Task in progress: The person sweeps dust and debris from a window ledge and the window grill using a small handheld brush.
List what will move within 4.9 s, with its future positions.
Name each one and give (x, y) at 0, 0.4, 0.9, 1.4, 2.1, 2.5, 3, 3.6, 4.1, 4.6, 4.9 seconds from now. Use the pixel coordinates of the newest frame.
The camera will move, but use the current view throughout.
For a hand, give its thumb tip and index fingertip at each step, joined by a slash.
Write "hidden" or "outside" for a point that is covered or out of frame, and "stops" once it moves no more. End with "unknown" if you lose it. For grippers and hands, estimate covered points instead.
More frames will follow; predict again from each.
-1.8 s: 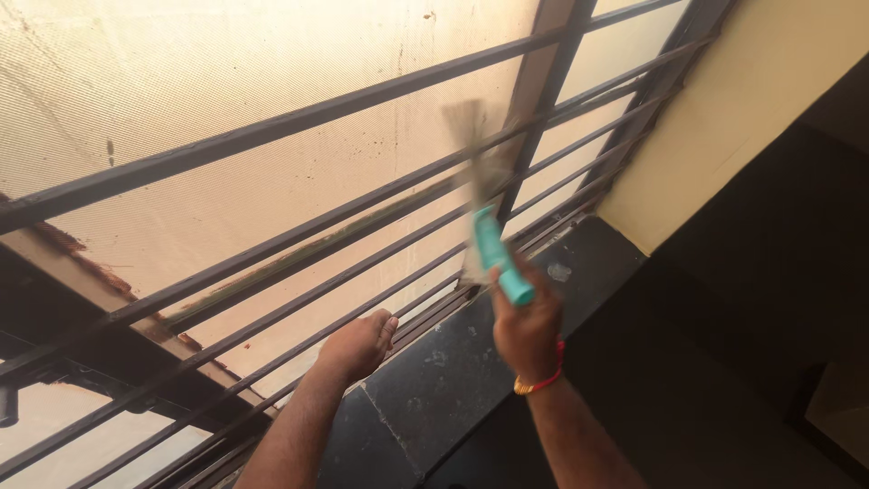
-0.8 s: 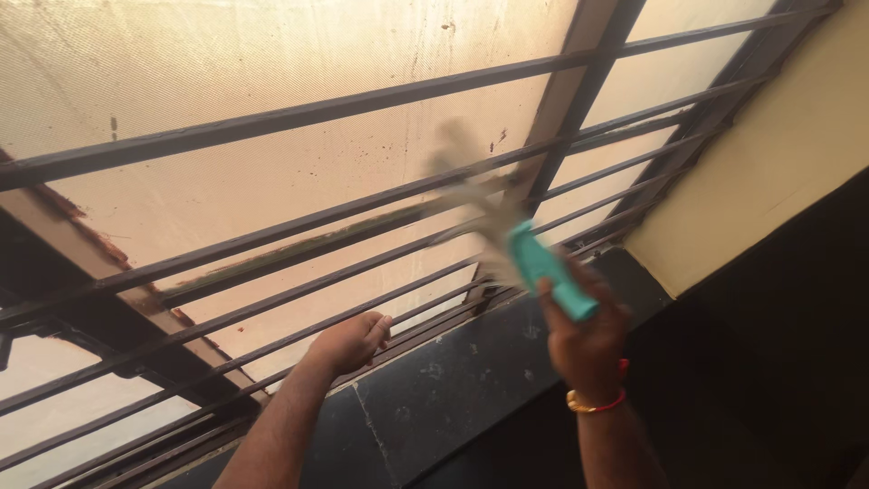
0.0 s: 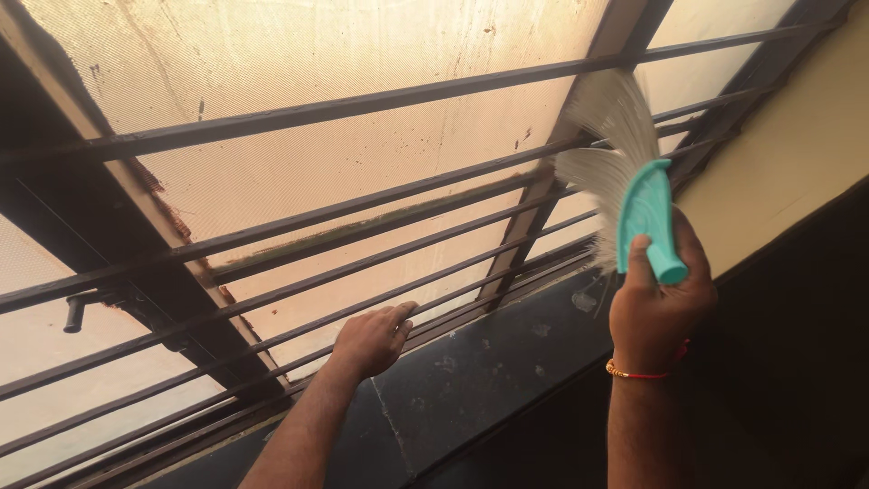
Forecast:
teal hand brush with pale bristles: (635, 197) (383, 325) (219, 399) (279, 359) outside outside hidden hidden outside (176, 184) outside
left hand: (409, 322)/(411, 304) (371, 344)/(373, 327) (167, 372)/(154, 372) (130, 337)/(75, 357) (109, 353)/(69, 344) outside outside outside outside outside outside
right hand: (629, 231)/(648, 204) (438, 360)/(423, 337) (299, 435)/(274, 407) (325, 407)/(303, 373) (14, 421)/outside outside unknown

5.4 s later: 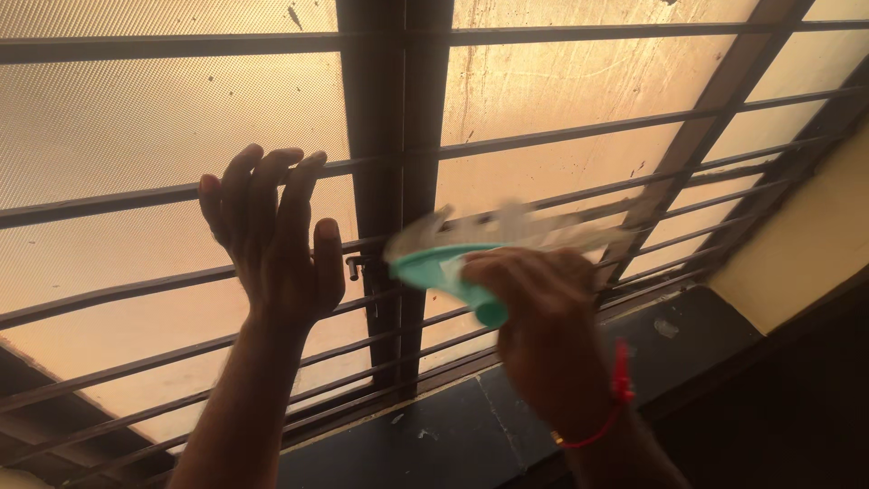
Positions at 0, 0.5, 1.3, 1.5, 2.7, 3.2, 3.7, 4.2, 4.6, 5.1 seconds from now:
teal hand brush with pale bristles: (459, 255) (595, 251) (415, 341) (472, 338) (473, 360) (646, 300) (691, 269) (690, 278) (750, 247) (788, 249)
left hand: (322, 221)/(316, 166) (320, 281)/(298, 243) (325, 280)/(317, 249) (331, 284)/(315, 252) (328, 296)/(293, 260) (359, 295)/(309, 261) (530, 309)/(524, 293) (562, 274)/(540, 307) (554, 279)/(532, 304) (568, 286)/(556, 289)
right hand: (479, 281)/(461, 268) (622, 284)/(612, 264) (433, 381)/(433, 370) (514, 357)/(504, 355) (489, 387)/(486, 377) (656, 320)/(646, 300) (702, 286)/(695, 275) (718, 310)/(721, 297) (750, 272)/(750, 254) (800, 269)/(792, 250)

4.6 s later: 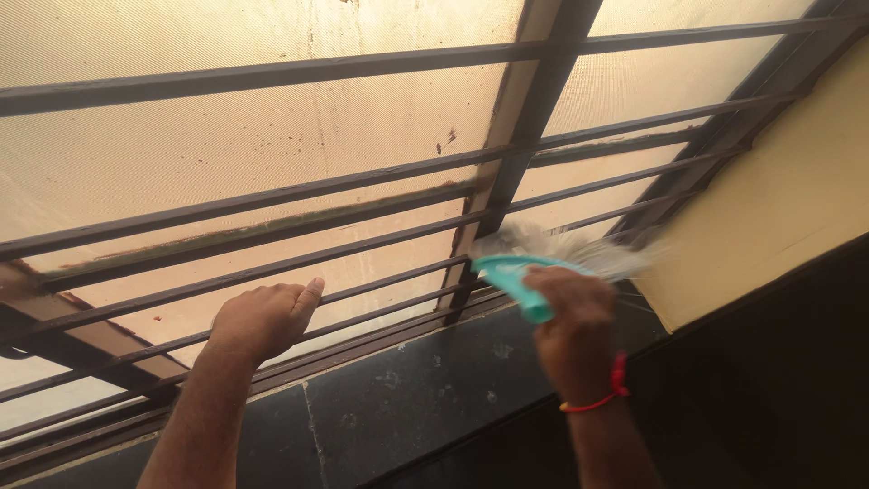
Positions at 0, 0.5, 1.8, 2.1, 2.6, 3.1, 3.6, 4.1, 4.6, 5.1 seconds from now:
teal hand brush with pale bristles: (532, 266) (595, 267) (588, 299) (382, 393) (519, 325) (471, 344) outside (375, 402) (183, 438) (329, 413)
left hand: (313, 284)/(304, 309) (307, 301)/(303, 300) (296, 380)/(276, 333) (290, 374)/(280, 336) (292, 381)/(278, 335) (198, 447)/(180, 394) outside outside/(151, 477) outside/(230, 467) (277, 409)/(272, 373)
right hand: (530, 298)/(526, 277) (606, 294)/(596, 269) (585, 320)/(578, 299) (396, 412)/(391, 411) (522, 350)/(509, 331) (474, 364)/(463, 350) outside (377, 428)/(364, 405) (197, 464)/(198, 455) (356, 432)/(344, 426)

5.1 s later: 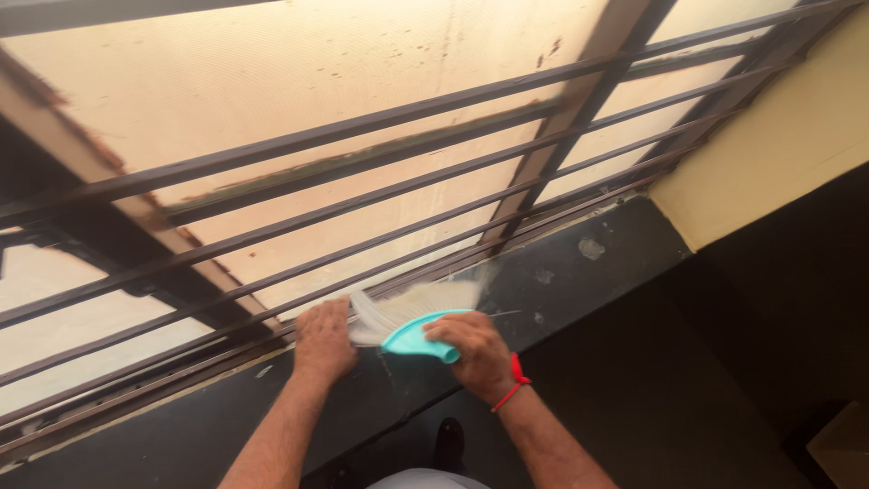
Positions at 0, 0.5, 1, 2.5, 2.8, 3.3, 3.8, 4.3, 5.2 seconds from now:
teal hand brush with pale bristles: (418, 323) (591, 234) (595, 226) (772, 167) (626, 220) (730, 205) (642, 222) (615, 228) (560, 247)
left hand: (355, 329)/(346, 297) (347, 312)/(338, 307) (349, 310)/(335, 299) (560, 234)/(553, 226) (537, 226)/(525, 200) (566, 207)/(515, 235) (565, 208)/(516, 239) (556, 212)/(512, 240) (379, 353)/(353, 315)
right hand: (445, 338)/(436, 333) (591, 242)/(587, 236) (601, 240)/(594, 226) (767, 183)/(765, 166) (637, 251)/(641, 238) (730, 216)/(744, 211) (656, 220)/(665, 217) (639, 242)/(633, 223) (583, 271)/(573, 257)

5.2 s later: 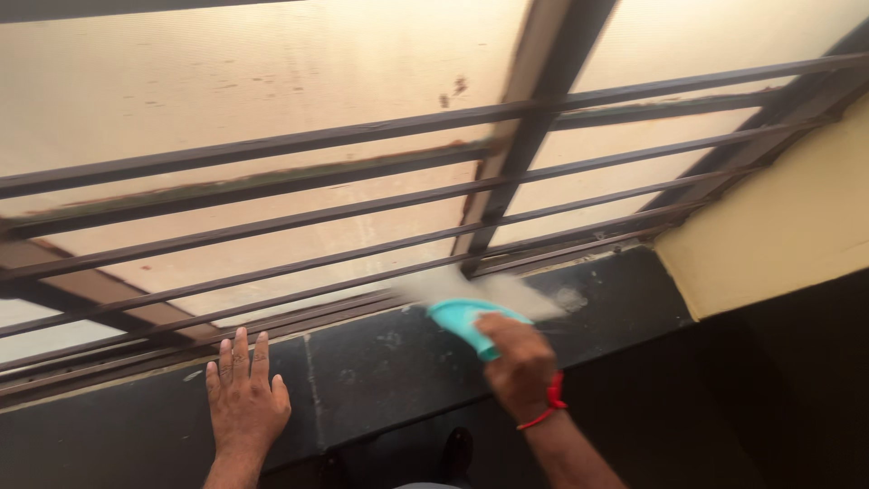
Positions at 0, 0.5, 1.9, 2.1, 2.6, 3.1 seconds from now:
teal hand brush with pale bristles: (472, 310) (197, 383) (539, 290) (374, 319) (639, 257) (776, 208)
left hand: (277, 381)/(256, 337) (222, 391)/(214, 373) (336, 313)/(326, 283) (386, 305)/(361, 296) (394, 295)/(359, 294) (393, 294)/(364, 287)
right hand: (494, 341)/(482, 324) (225, 413)/(220, 410) (550, 325)/(541, 304) (421, 350)/(410, 344) (653, 293)/(643, 274) (805, 258)/(796, 248)

